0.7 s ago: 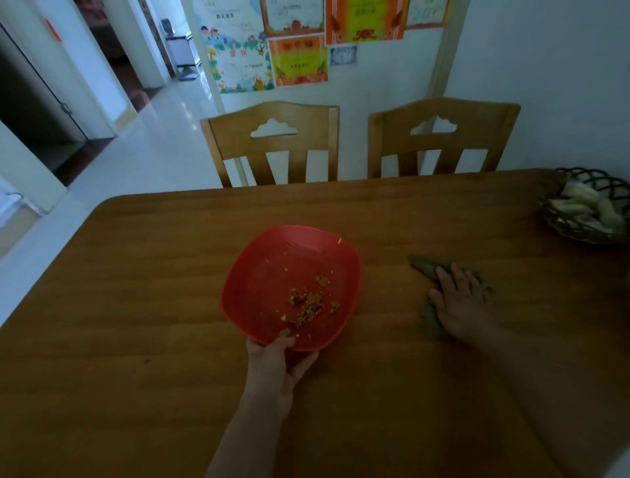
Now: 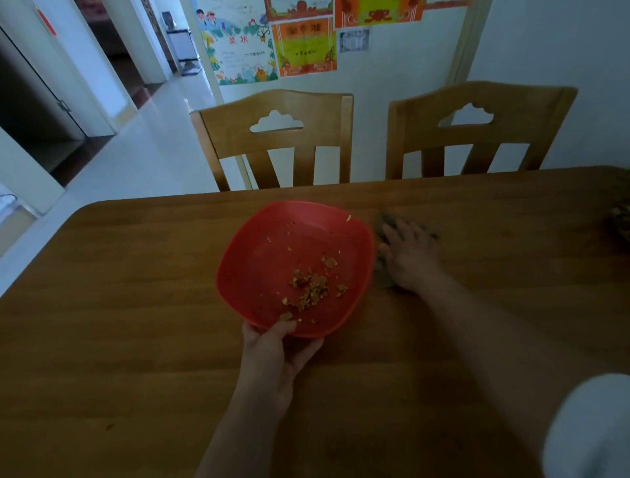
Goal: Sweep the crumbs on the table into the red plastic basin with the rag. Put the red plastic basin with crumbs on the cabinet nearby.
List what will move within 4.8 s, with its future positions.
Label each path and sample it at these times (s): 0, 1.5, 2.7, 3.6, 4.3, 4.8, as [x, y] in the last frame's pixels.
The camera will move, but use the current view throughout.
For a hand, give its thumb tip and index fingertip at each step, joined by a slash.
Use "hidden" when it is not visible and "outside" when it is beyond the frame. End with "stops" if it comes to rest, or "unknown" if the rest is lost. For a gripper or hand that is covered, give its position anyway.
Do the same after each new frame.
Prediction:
red plastic basin: [295, 268] [172, 339] [156, 357] [104, 461] hidden hidden
green rag: [402, 248] [398, 422] [435, 333] outside hidden hidden
left hand: [295, 321]/[273, 295] [176, 415]/[163, 381] [150, 433]/[132, 393] outside unknown
right hand: [379, 248]/[385, 224] [367, 435]/[377, 382] [440, 326]/[444, 309] outside unknown

